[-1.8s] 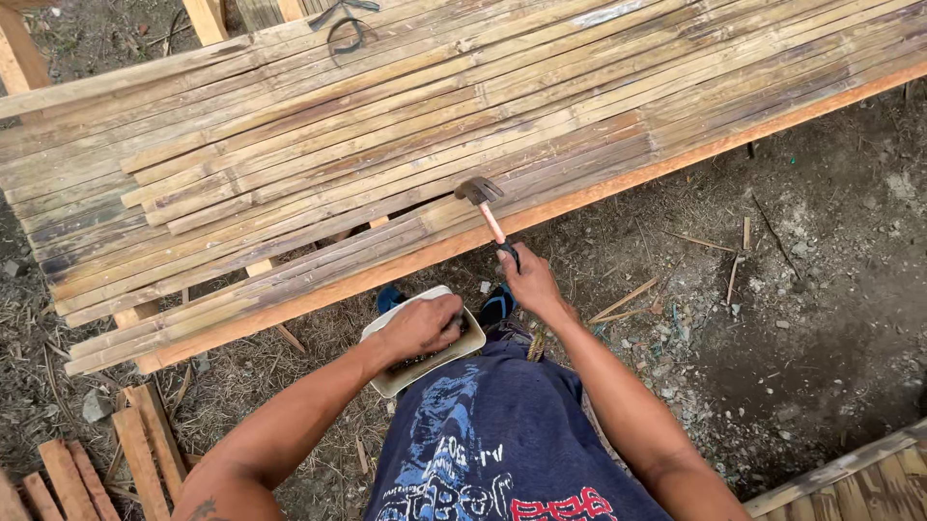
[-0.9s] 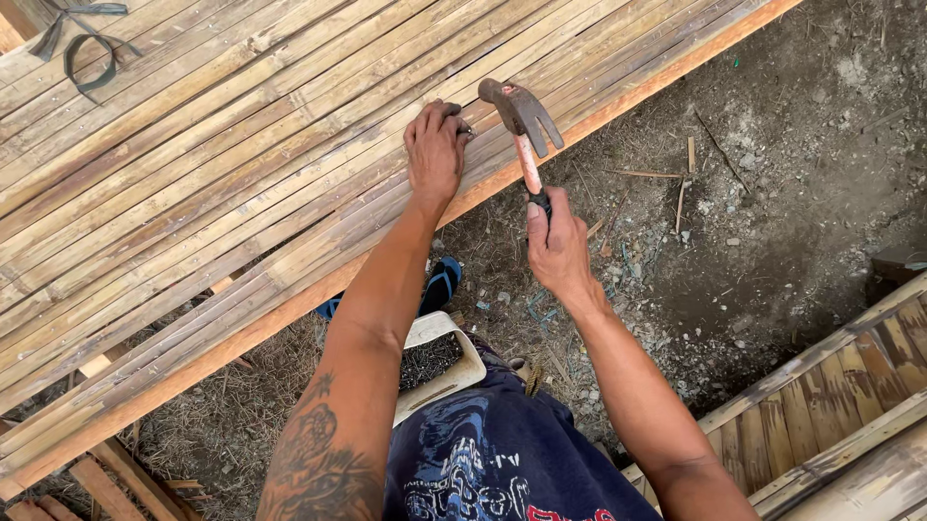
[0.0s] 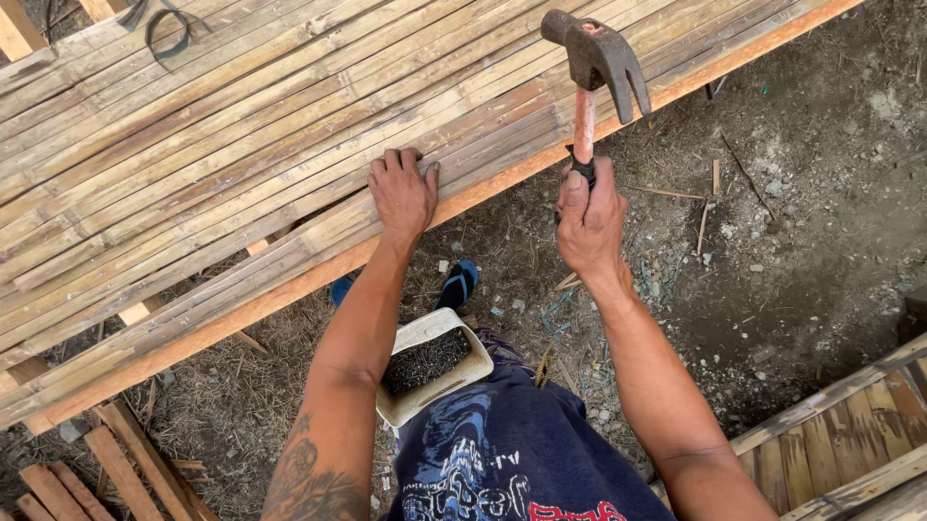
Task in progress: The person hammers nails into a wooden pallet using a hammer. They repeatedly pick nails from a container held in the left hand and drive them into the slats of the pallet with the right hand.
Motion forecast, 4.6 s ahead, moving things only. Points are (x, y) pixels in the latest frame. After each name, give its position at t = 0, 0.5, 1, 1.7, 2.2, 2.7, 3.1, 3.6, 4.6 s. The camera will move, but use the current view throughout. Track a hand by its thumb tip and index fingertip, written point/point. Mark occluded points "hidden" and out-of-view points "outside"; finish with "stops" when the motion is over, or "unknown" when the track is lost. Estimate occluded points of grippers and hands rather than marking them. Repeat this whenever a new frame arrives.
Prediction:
claw hammer: (587, 101) (521, 139) (554, 90) (476, 157) (476, 188) (541, 179) (557, 166) (545, 163) (559, 92)
left hand: (434, 172)/(413, 160) (433, 173)/(416, 158) (429, 183)/(412, 165) (449, 328)/(453, 328) (446, 339)/(453, 327) (488, 150)/(484, 142) (496, 139)/(491, 134) (428, 179)/(421, 167) (435, 190)/(431, 167)
right hand: (572, 173)/(569, 176) (532, 178)/(543, 182) (558, 156)/(562, 157) (497, 199)/(507, 201) (499, 225)/(509, 227) (542, 225)/(548, 227) (556, 210)/(558, 216) (548, 209)/(554, 216) (562, 167)/(569, 170)

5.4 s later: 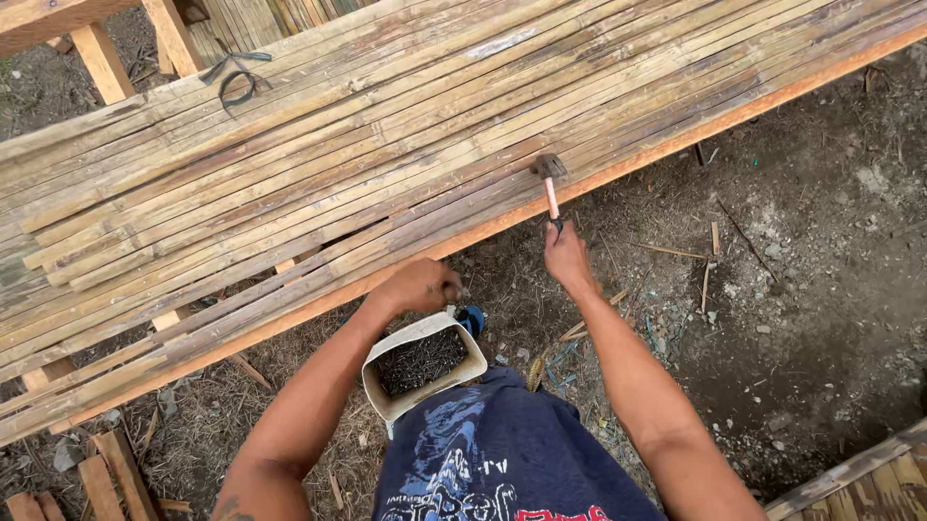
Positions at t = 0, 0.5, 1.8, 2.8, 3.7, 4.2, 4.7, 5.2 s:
claw hammer: (550, 191) (553, 186) (528, 200) (525, 214) (539, 191) (607, 181) (540, 203) (533, 210)
left hand: (451, 293)/(454, 293) (447, 336)/(449, 330) (477, 201)/(474, 186) (404, 227)/(391, 226) (407, 233)/(398, 244) (407, 236)/(398, 248) (410, 230)/(395, 234) (449, 354)/(449, 353)
right hand: (551, 219)/(561, 224) (551, 221)/(557, 230) (532, 240)/(538, 250) (526, 252)/(530, 264) (541, 233)/(547, 243) (572, 235)/(569, 232) (544, 239)/(553, 247) (539, 244)/(547, 253)

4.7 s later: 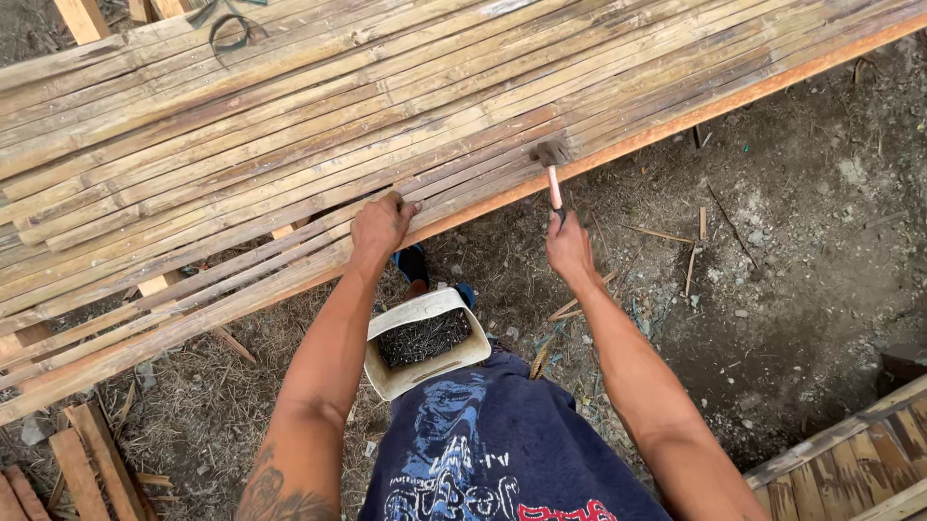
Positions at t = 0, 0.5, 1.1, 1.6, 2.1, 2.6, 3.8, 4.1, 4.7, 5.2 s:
claw hammer: (553, 179) (546, 186) (562, 189) (571, 194) (554, 187) (562, 190) (549, 197) (511, 194) (469, 211) (468, 207)
left hand: (420, 204)/(403, 208) (456, 332)/(455, 331) (464, 329)/(465, 316) (523, 166)/(522, 158) (525, 168)/(520, 162) (472, 218)/(468, 184) (474, 219)/(480, 191) (445, 326)/(453, 327) (428, 339)/(433, 330) (423, 245)/(416, 235)
right hand: (557, 217)/(564, 225) (552, 221)/(559, 231) (564, 229)/(563, 241) (568, 235)/(571, 244) (551, 224)/(561, 231) (558, 231)/(563, 244) (556, 229)/(565, 237) (525, 229)/(536, 238) (487, 242)/(501, 244) (482, 240)/(494, 242)

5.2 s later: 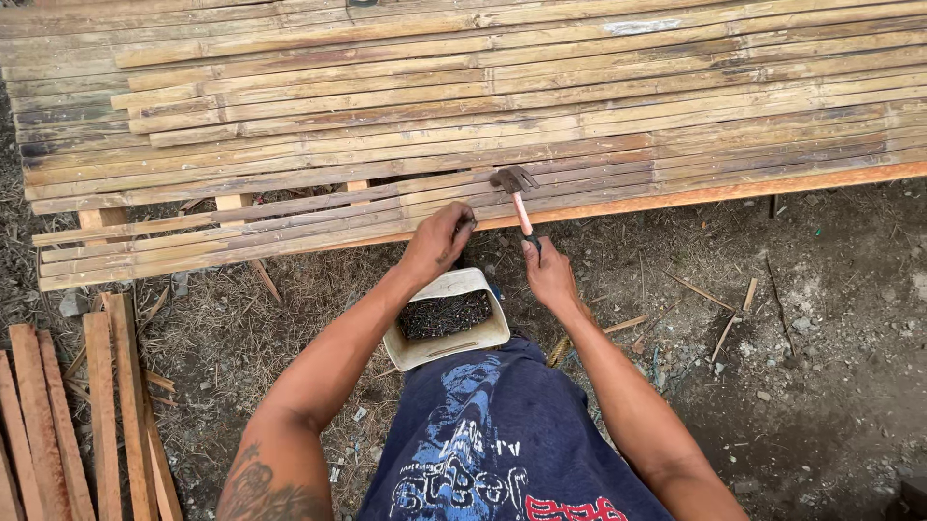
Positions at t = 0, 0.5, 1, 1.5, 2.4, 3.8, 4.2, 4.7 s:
claw hammer: (520, 207) (522, 206) (525, 198) (530, 200) (509, 186) (456, 206) (409, 208) (394, 191)
left hand: (471, 229)/(468, 218) (469, 173)/(469, 159) (480, 188)/(475, 178) (451, 192)/(428, 152) (441, 190)/(427, 153) (374, 259)/(375, 246) (367, 183)/(365, 175) (370, 189)/(369, 176)
right hand: (525, 242)/(534, 247) (528, 243)/(537, 252) (530, 242)/(535, 241) (534, 239)/(543, 243) (521, 226)/(528, 228) (461, 242)/(475, 247) (416, 246)/(428, 250) (400, 228)/(413, 237)

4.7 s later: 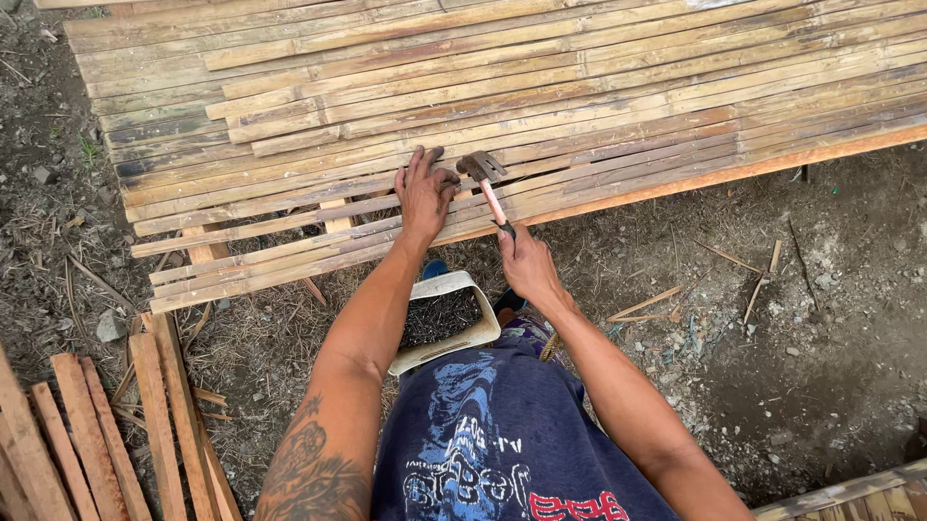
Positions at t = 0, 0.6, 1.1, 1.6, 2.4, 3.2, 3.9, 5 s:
claw hammer: (491, 195) (524, 204) (544, 230) (499, 202) (474, 218) (404, 224) (382, 215) (380, 195)
small nail: hidden hidden hidden hidden hidden (325, 202) (352, 203) hidden
left hand: (453, 193)/(452, 181) (446, 196)/(441, 168) (446, 198)/(440, 169) (443, 198)/(438, 170) (461, 340)/(464, 336) (326, 204)/(320, 195) (358, 216)/(350, 206) (323, 248)/(330, 235)
right hand: (501, 232)/(509, 240) (531, 244)/(535, 245) (525, 242)/(529, 227) (511, 235)/(524, 237) (496, 245)/(507, 242) (427, 255)/(442, 255) (403, 248)/(423, 252) (404, 233)/(419, 233)

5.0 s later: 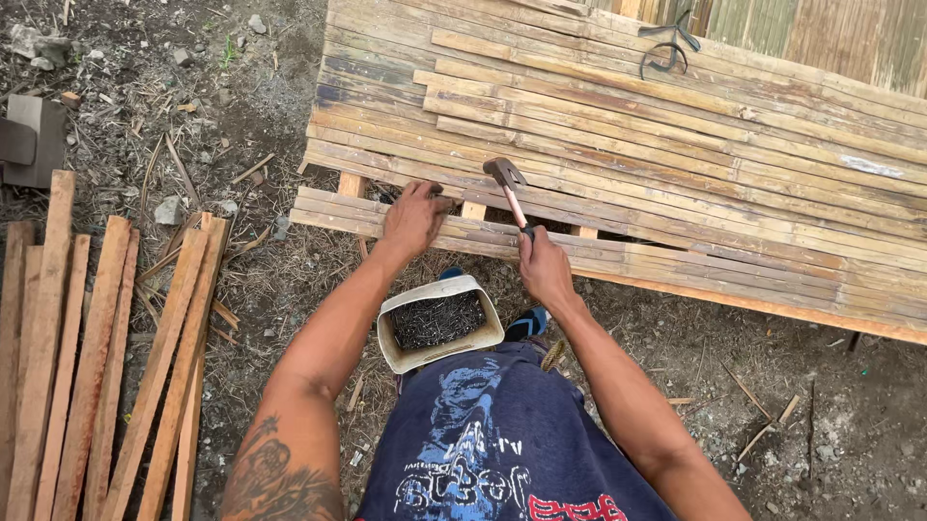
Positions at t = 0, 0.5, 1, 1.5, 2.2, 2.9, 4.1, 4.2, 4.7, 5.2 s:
claw hammer: (513, 200) (495, 212) (485, 221) (453, 218) (380, 183) (467, 225) (554, 238) (575, 246) (659, 290) (741, 285)
small nail: hidden hidden hidden hidden hidden hidden hidden hidden (647, 248) (681, 238)
left hand: (440, 224)/(449, 215) (459, 326)/(458, 326) (477, 342)/(478, 333) (359, 199)/(356, 191) (364, 183)/(356, 177) (345, 189)/(342, 159) (459, 321)/(456, 319) (475, 331)/(485, 319) (642, 247)/(650, 245) (677, 243)/(678, 235)
right hand: (521, 240)/(529, 245) (509, 241)/(524, 245) (499, 252)/(514, 256) (471, 251)/(487, 250) (407, 217)/(421, 223) (454, 251)/(440, 215) (555, 274)/(559, 281) (573, 280)/(575, 285) (646, 319)/(643, 329) (716, 314)/(709, 317)

